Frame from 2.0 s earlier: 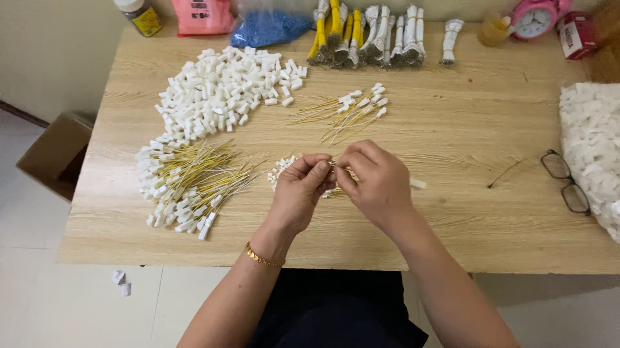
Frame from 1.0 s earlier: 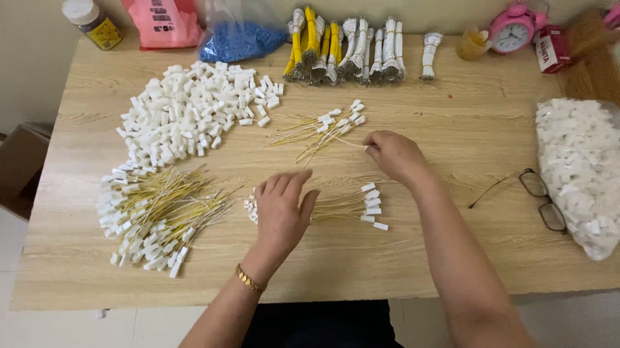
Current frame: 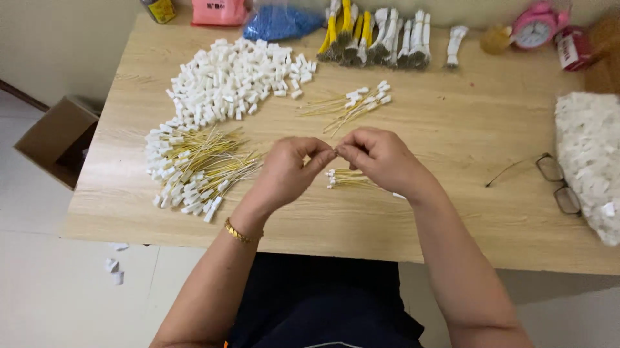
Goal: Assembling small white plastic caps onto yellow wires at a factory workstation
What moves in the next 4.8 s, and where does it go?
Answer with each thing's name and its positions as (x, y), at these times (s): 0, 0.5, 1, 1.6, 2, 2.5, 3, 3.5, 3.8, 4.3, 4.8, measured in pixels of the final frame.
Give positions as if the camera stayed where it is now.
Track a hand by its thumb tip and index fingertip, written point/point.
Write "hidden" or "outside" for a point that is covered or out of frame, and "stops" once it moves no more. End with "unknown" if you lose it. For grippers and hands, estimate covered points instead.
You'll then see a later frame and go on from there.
yellow and white wire pair with white connector: (355, 153) (370, 143) (370, 143) (370, 152) (370, 153) (371, 152) (371, 153) (374, 155) (374, 156) (375, 155) (369, 157)
small white plastic cap: hidden (301, 146) (299, 144) (334, 147) (335, 148) stops
left hand: (332, 154)/(334, 155) (311, 149)/(303, 143) (313, 140)/(310, 137) (325, 145)/(334, 139) (325, 148)/(334, 143) (329, 147)/(336, 145) stops
right hand: (341, 150)/(340, 154) (349, 142)/(350, 142) (352, 145)/(350, 141) (352, 145)/(354, 150) (355, 144)/(353, 152) (352, 146)/(351, 151) (350, 146)/(354, 151) (356, 148)/(357, 155) (357, 151)/(359, 155) (357, 148)/(356, 155) (351, 148)/(346, 153)

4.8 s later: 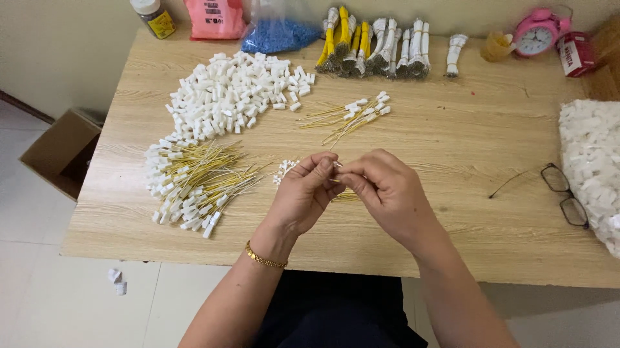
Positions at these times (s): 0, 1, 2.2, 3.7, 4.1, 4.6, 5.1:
yellow and white wire pair with white connector: (364, 177) (380, 170) (359, 180) (351, 195) hidden hidden hidden
yellow and white wire pair with white connector: hidden hidden hidden (338, 173) (321, 175) (362, 166) (359, 164)
left hand: (326, 163)/(333, 158) (327, 164)/(335, 160) (335, 182)/(335, 181) (311, 178)/(315, 179) (309, 181)/(310, 182) (302, 163)/(296, 155) (317, 155)/(314, 149)
right hand: (345, 169)/(339, 174) (349, 165)/(353, 171) (371, 128)/(372, 127) (364, 167)/(357, 160) (319, 171)/(318, 171) (343, 165)/(345, 165) (343, 165)/(346, 164)

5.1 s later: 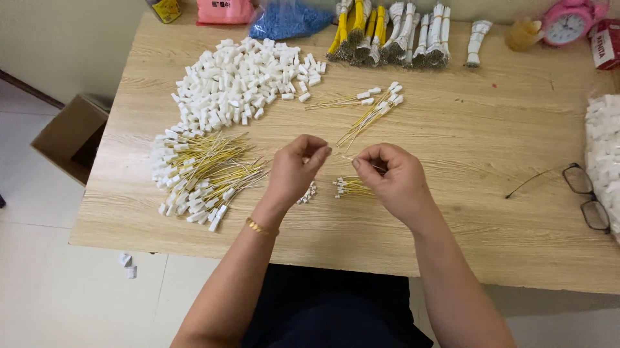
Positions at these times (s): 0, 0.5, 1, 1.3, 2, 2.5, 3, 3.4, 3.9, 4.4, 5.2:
yellow and white wire pair with white connector: (374, 164) (372, 185) (368, 184) (371, 185) (365, 180) (365, 182) (369, 182) (368, 180) (362, 182) (371, 179) (372, 177)
left hand: (329, 152)/(327, 145) (328, 173)/(329, 165) (327, 177)/(328, 165) (329, 178)/(331, 166) (328, 174)/(331, 164) (335, 174)/(336, 167) (336, 174)/(337, 167) (335, 171)/(336, 164) (328, 170)/(330, 162) (331, 172)/(333, 164) (335, 167)/(337, 160)
right hand: (357, 165)/(360, 164) (350, 182)/(353, 187) (345, 182)/(349, 187) (351, 182)/(351, 190) (344, 177)/(346, 181) (343, 180)/(346, 186) (348, 180)/(348, 181) (347, 176)/(347, 177) (343, 181)/(340, 180) (354, 174)/(355, 179) (352, 174)/(352, 175)

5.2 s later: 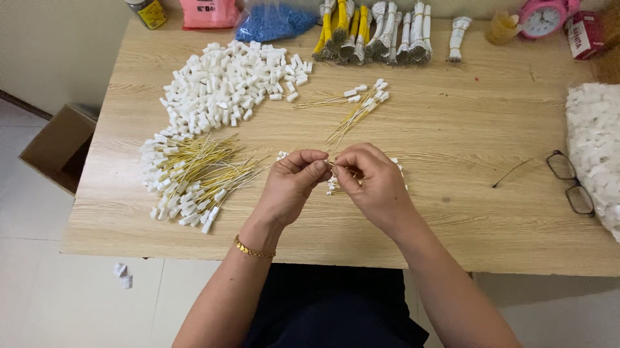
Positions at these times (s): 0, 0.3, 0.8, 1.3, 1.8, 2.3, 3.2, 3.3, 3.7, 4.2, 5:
yellow and white wire pair with white connector: (358, 170) (360, 163) (367, 155) hidden hidden hidden hidden hidden hidden hidden hidden
yellow and white wire pair with white connector: (327, 103) (327, 103) (332, 96) (336, 97) (369, 122) (365, 170) (348, 188) (345, 197) (355, 179) (360, 173) (360, 169)
small white plastic cap: (326, 161) (334, 157) (339, 155) hidden hidden hidden hidden hidden hidden hidden hidden
left hand: (323, 163)/(325, 156) (331, 160)/(331, 152) (332, 108)/(330, 102) (334, 102)/(330, 99) (358, 126)/(356, 128) (318, 188)/(324, 186) (320, 193)/(323, 193) (318, 200)/(318, 199) (294, 183)/(292, 167) (281, 154)/(285, 150) (294, 151)/(288, 146)
right hand: (338, 168)/(338, 168) (340, 155)/(343, 160) (346, 161)/(349, 158) (351, 151)/(354, 147) (384, 114)/(384, 111) (410, 136)/(410, 138) (328, 187)/(322, 187) (326, 195)/(326, 203) (336, 175)/(336, 175) (345, 171)/(342, 171) (340, 166)/(340, 163)

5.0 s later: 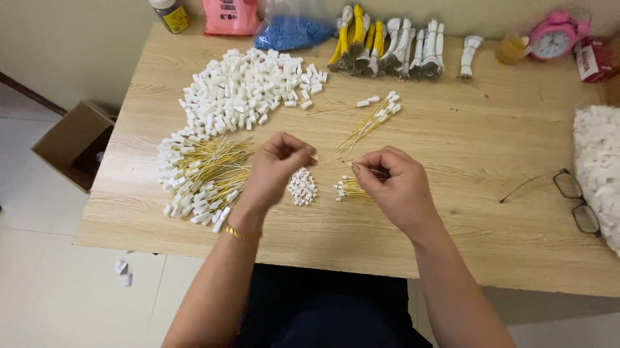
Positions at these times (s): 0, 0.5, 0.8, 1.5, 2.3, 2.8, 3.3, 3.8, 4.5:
yellow and white wire pair with white connector: (379, 172) (379, 187) (378, 187) (380, 187) (381, 178) (382, 175) (388, 176) (393, 179) (385, 171)
small white plastic cap: (315, 157) (341, 175) (341, 177) (343, 178) (346, 171) (345, 168) (348, 171) (354, 173) (354, 170)
left hand: (313, 153)/(307, 148) (337, 176)/(339, 168) (337, 177)/(341, 169) (339, 178)/(344, 171) (343, 170)/(346, 164) (341, 168)/(344, 162) (344, 171)/(347, 165) (350, 174)/(353, 168) (341, 112)/(341, 103)
right hand: (357, 169)/(358, 166) (356, 181)/(360, 185) (357, 181)/(358, 187) (360, 180)/(360, 187) (357, 171)/(355, 174) (362, 174)/(364, 176) (367, 172)/(370, 179) (369, 170)/(371, 179) (361, 176)/(365, 172)

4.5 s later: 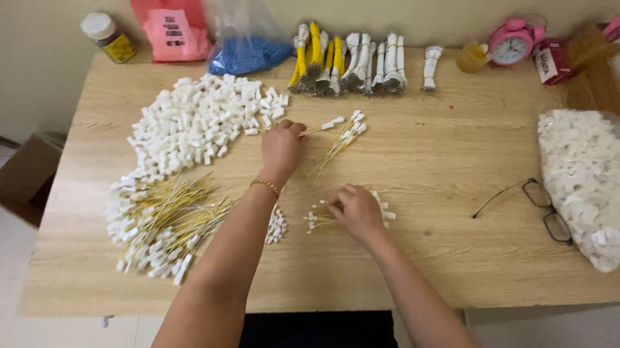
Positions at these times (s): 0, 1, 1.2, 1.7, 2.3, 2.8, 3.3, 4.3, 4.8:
yellow and white wire pair with white connector: hidden (323, 156) (330, 160) (337, 205) (329, 248) (341, 226) (345, 219) (333, 244) (338, 243)
left hand: (305, 139)/(303, 130) (315, 162)/(317, 143) (329, 167)/(324, 135) (317, 209)/(323, 206) (299, 248)/(299, 244) (275, 224)/(270, 208) (263, 193)/(265, 191) (287, 229)/(293, 219) (290, 229)/(301, 221)
right hand: (330, 208)/(333, 203) (345, 169)/(344, 160) (352, 172)/(351, 156) (363, 211)/(365, 196) (309, 246)/(310, 251) (322, 223)/(321, 221) (327, 218)/(325, 218) (310, 240)/(312, 239) (311, 245)/(314, 245)

